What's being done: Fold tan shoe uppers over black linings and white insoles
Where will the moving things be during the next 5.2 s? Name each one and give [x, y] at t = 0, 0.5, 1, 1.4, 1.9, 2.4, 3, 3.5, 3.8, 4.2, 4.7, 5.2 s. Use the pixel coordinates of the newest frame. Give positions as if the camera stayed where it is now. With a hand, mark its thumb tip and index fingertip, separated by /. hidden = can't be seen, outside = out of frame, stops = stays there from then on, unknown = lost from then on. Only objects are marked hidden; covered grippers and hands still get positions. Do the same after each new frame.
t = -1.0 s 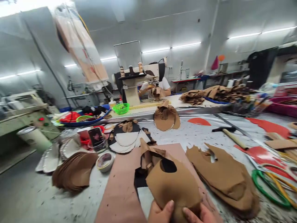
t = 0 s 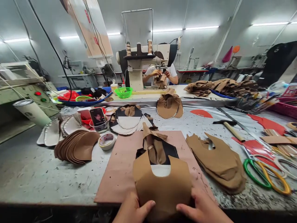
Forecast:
tan notched fabric piece: [162, 186] [164, 169] [164, 169] [162, 170] [162, 169] [161, 168] [159, 164] [154, 163] [152, 165] [148, 164] [146, 163] [147, 161]
black and white shoe upper: [159, 159] [159, 159] [159, 159] [159, 159] [159, 159] [159, 159] [160, 144] [162, 141] [160, 143] [160, 140] [158, 138] [159, 138]
left hand: [156, 198]/[158, 185] [154, 179]/[154, 178] [156, 182]/[155, 176] [155, 182]/[152, 183] [154, 180]/[151, 182] [154, 184]/[153, 185] [178, 196]/[173, 192] [177, 180]/[179, 165] [183, 196]/[180, 168] [175, 176]/[176, 160] [177, 169]/[174, 158] [179, 170]/[172, 153]
right hand: [176, 202]/[170, 191] [174, 182]/[170, 176] unknown

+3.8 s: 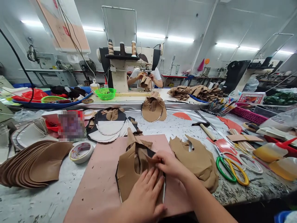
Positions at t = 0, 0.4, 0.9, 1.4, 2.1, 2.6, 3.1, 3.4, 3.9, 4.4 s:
tan notched fabric piece: [135, 178] [130, 178] [128, 176] [129, 174] [129, 173] [145, 190] [142, 192] [142, 191] [140, 189] [141, 186]
black and white shoe upper: [140, 158] [140, 156] [139, 153] [142, 152] [141, 152] [129, 146] [135, 178] [134, 177] [134, 170] [135, 167]
left hand: [167, 210]/[164, 177] [159, 187]/[160, 169] [161, 178]/[158, 166] [163, 179]/[156, 161] [162, 181]/[156, 163] [141, 221]/[142, 186] [131, 209]/[135, 190] [133, 204]/[133, 184] [127, 190]/[128, 169] [124, 189]/[130, 169]
right hand: [159, 164]/[153, 162] [156, 159]/[156, 160] [157, 159]/[151, 159] [153, 148]/[146, 149] [148, 149]/[146, 147] [129, 168]/[126, 165] [124, 169]/[122, 169] [124, 169]/[124, 168] [136, 151]/[132, 154] [136, 153]/[134, 153]

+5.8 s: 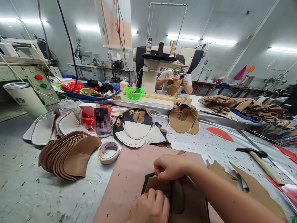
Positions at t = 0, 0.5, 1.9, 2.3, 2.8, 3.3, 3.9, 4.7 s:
tan notched fabric piece: [179, 213] [182, 211] [181, 212] [181, 214] [177, 216] [176, 218] [178, 217] [167, 213]
black and white shoe upper: [176, 195] [173, 191] [174, 188] [175, 188] [175, 189] [174, 195] [174, 193] [172, 170]
left hand: [161, 199]/[162, 203] [161, 199]/[158, 180] [164, 195]/[166, 181] [165, 192]/[167, 180] [156, 176]/[157, 163] [158, 177]/[156, 180] [156, 176]/[159, 171] [158, 173]/[161, 173]
right hand: [162, 179]/[159, 179] [162, 169]/[156, 168] [164, 159]/[160, 157] [164, 167]/[163, 157] [173, 163]/[167, 163] [162, 175]/[159, 174] [173, 167]/[164, 164] [167, 198]/[159, 182]

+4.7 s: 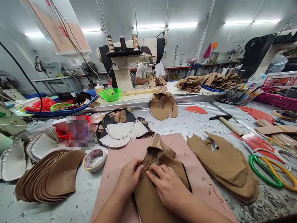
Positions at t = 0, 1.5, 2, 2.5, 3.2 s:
tan notched fabric piece: [154, 196] [160, 111] stops
black and white shoe upper: [120, 125] [115, 129] [133, 125] [159, 172] [159, 173]
right hand: [155, 183]/[146, 172] [125, 135]/[117, 131] [152, 133]/[141, 127] [170, 193]/[166, 175] [166, 206]/[159, 174]

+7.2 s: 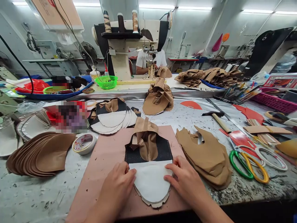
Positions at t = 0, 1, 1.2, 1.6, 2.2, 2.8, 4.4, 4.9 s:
black and white shoe upper: [149, 155] [149, 155] [144, 154] [145, 150] [146, 157] stops
tan notched fabric piece: [206, 152] [206, 152] [206, 152] [206, 152] [204, 147] [222, 151] [161, 185] [163, 184]
left hand: [132, 175]/[137, 174] [151, 182]/[150, 170] [154, 169]/[151, 155] [155, 170]/[156, 155] [162, 182]/[158, 169] [171, 189]/[168, 164] [161, 217]/[157, 194] unknown
right hand: [168, 172]/[164, 168] [157, 164]/[154, 157] [148, 142]/[155, 139] [155, 139]/[150, 127] [189, 156]/[184, 154] [215, 155]/[203, 147] [183, 191]/[173, 180] [188, 190]/[178, 179]

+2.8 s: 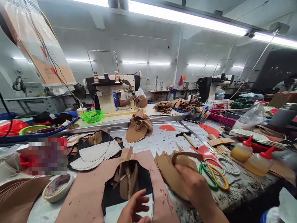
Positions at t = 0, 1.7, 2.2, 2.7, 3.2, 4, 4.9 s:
black and white shoe upper: [128, 189] [128, 189] [128, 189] [128, 189] [128, 189] [128, 189] [130, 179]
tan notched fabric piece: [185, 168] [140, 220] [143, 220] outside [133, 216] [133, 211] [128, 202]
left hand: [146, 217]/[146, 192] outside unknown
right hand: [178, 173]/[171, 168] [158, 219]/[154, 211] [161, 214]/[158, 209] outside outside/[141, 215] outside/[141, 201] [149, 183]/[149, 182]

